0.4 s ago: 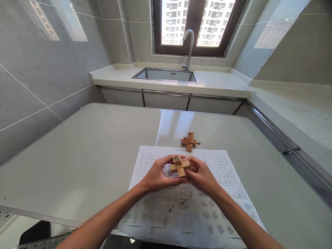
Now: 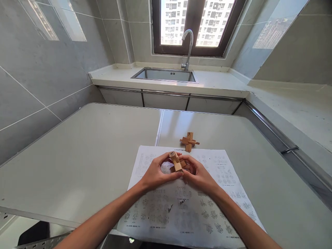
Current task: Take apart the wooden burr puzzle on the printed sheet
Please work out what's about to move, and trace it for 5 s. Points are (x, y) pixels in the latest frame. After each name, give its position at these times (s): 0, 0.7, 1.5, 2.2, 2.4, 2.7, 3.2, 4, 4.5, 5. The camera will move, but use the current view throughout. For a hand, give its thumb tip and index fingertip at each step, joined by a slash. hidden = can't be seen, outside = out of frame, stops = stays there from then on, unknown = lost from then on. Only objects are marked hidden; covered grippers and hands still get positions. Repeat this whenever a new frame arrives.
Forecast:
light wooden burr puzzle: (177, 163) (178, 160) (176, 161) (172, 165) (170, 165) (158, 153) (152, 150) (148, 151) stops
dark brown wooden cross puzzle: (189, 142) (189, 142) (189, 142) (189, 142) (189, 142) (189, 142) (189, 142) (187, 144) (186, 146) (186, 153)
left hand: (184, 174)/(181, 157) (181, 170)/(179, 156) (175, 164)/(169, 152) (179, 176)/(178, 158) (177, 172)/(176, 157) (164, 155)/(162, 146) (158, 151)/(156, 149) (171, 167)/(176, 172) (171, 167)/(176, 172) (174, 165)/(175, 155)
right hand: (179, 170)/(176, 161) (186, 161)/(178, 165) (179, 170)/(180, 162) (182, 163)/(180, 164) (185, 160)/(183, 164) (184, 161)/(183, 165) (185, 159)/(184, 164) (192, 152)/(192, 146) (194, 151)/(190, 148) (191, 155)/(198, 163)

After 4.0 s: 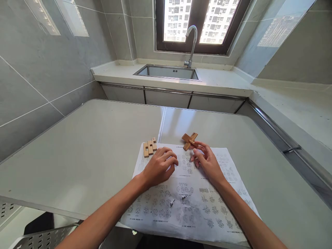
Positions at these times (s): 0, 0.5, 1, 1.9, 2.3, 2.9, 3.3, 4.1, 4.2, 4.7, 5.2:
dark brown wooden cross puzzle: (189, 141) (188, 143) (188, 150) (178, 162) (178, 163) (178, 165) (180, 163) (180, 158) (179, 155) (178, 154) (182, 162)
left hand: (173, 163)/(178, 168) (173, 163)/(178, 168) (176, 161)/(177, 151) (186, 184)/(182, 151) (186, 182)/(180, 155) (186, 187)/(181, 155) (186, 173)/(183, 154) (177, 157)/(177, 157) (175, 154)/(174, 154) (175, 150)/(172, 155) (182, 160)/(177, 165)
right hand: (194, 149)/(194, 143) (197, 148)/(192, 145) (193, 152)/(200, 160) (186, 159)/(185, 161) (184, 160)/(184, 163) (183, 160)/(183, 162) (185, 158)/(183, 159) (181, 169)/(186, 147) (184, 165)/(189, 144) (179, 171)/(180, 152) (180, 173)/(183, 149)

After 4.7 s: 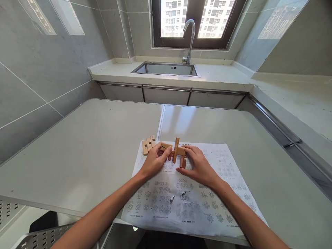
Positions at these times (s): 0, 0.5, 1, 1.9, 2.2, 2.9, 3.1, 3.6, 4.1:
dark brown wooden cross puzzle: (176, 151) (180, 160) (180, 157) (182, 158) (180, 158) (182, 158) (181, 159) (175, 160) (169, 158)
left hand: (173, 147)/(171, 153) (181, 157)/(176, 162) (178, 152)/(173, 158) (173, 150)/(163, 158) (175, 155)/(170, 153) (173, 156)/(174, 151) (177, 161)/(178, 153) (179, 164)/(181, 157) (175, 163)/(175, 162)
right hand: (178, 168)/(179, 149) (179, 170)/(181, 146) (182, 170)/(184, 146) (184, 162)/(191, 147) (181, 171)/(184, 148) (185, 172)/(186, 149) (182, 172)/(182, 146) (183, 164)/(180, 149) (184, 162)/(180, 152)

